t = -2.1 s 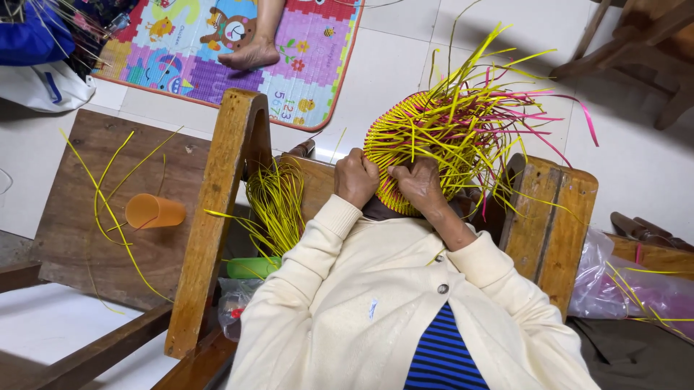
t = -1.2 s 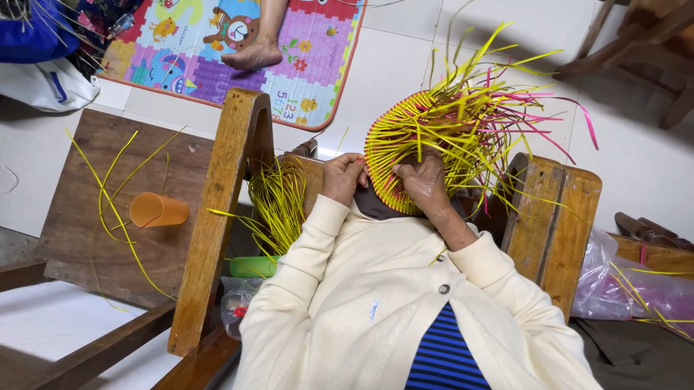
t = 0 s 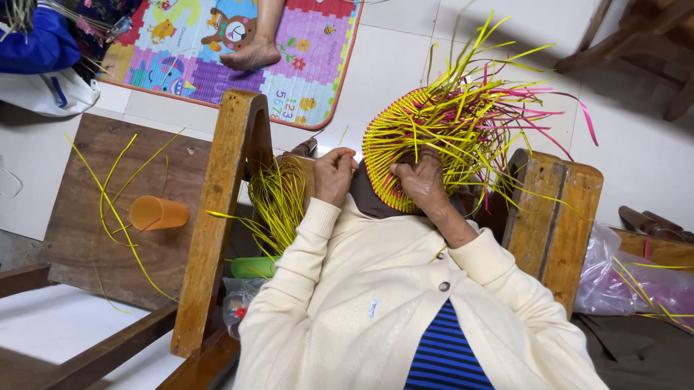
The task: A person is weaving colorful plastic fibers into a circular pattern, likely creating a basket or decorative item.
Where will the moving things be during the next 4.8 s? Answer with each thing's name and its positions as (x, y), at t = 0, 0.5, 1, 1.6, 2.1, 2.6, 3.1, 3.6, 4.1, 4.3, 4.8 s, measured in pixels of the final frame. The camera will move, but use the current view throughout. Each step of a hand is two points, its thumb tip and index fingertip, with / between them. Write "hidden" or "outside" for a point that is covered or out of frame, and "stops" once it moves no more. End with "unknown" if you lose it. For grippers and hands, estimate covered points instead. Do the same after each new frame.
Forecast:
yellow and pink woven basket piece: (420, 147) (419, 148) (420, 147) (420, 147) (420, 148) (419, 149) (421, 147) (421, 146) (420, 141) (421, 139) (409, 136)
left hand: (348, 157)/(355, 154) (359, 154)/(360, 154) (361, 165)/(365, 163) (353, 164)/(357, 165) (366, 166)/(371, 168) (363, 167)/(364, 170) (369, 166)/(371, 163) (369, 170)/(372, 169) (364, 175)/(368, 172) (363, 178)/(369, 172) (357, 161)/(362, 156)
right hand: (387, 160)/(404, 154) (384, 161)/(400, 153) (389, 156)/(405, 148) (390, 159)/(408, 159) (394, 155)/(411, 164) (391, 154)/(403, 163) (394, 160)/(409, 152) (393, 163)/(406, 159) (391, 158)/(401, 164) (391, 155)/(401, 161) (384, 148)/(386, 153)

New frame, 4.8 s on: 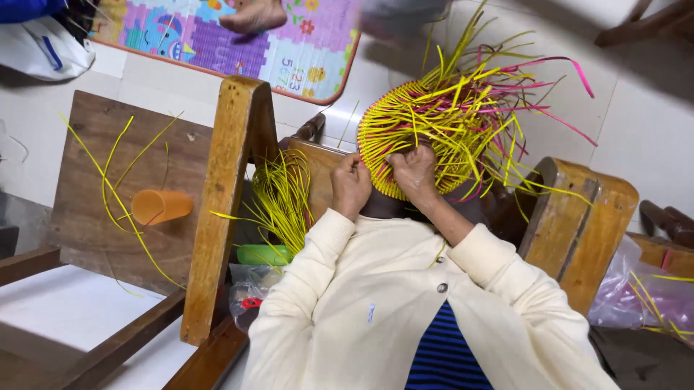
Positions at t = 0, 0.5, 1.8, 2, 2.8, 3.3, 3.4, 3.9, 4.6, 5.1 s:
yellow and pink woven basket piece: (418, 139) (408, 123) (397, 125) (396, 125) (397, 125) (396, 125) (396, 125) (395, 124) (393, 125) (396, 139)
left hand: (361, 164)/(367, 158) (354, 149)/(361, 146) (353, 160)/(356, 160) (352, 156)/(351, 160) (351, 166)/(357, 163) (352, 158)/(351, 162) (352, 158)/(352, 161) (350, 157)/(354, 155) (362, 148)/(362, 151) (366, 171)/(365, 170)
right hand: (390, 150)/(392, 156) (386, 128)/(391, 124) (368, 129)/(382, 119) (369, 133)/(379, 123) (365, 125)/(378, 112) (368, 133)/(379, 122) (367, 131)/(378, 120) (369, 129)/(381, 118) (382, 153)/(380, 131) (365, 168)/(364, 128)

